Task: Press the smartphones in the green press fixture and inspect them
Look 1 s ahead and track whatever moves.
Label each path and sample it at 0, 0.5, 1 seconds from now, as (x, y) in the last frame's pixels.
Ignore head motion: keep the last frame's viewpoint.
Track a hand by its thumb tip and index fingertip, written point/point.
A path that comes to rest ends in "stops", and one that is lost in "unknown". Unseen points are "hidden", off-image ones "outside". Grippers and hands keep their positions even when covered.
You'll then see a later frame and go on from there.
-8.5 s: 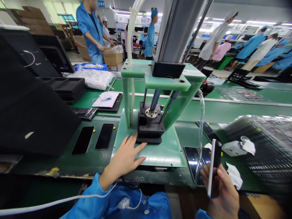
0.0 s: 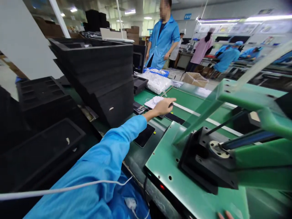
black smartphone with yellow tab: (174, 119) (178, 118) (168, 102)
left hand: (172, 107)/(175, 102) (178, 115)/(177, 113) (172, 95)/(168, 96)

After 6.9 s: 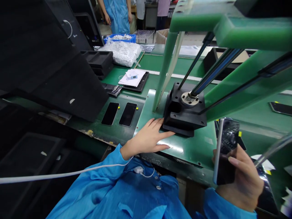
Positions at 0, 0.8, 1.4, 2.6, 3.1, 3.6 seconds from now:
black smartphone with yellow tab: (227, 151) (223, 146) (224, 145) (223, 146) (223, 147) (225, 148)

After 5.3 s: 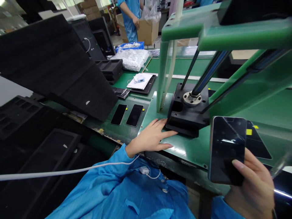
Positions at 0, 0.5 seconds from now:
left hand: (173, 148)/(176, 132) (183, 137)/(180, 129)

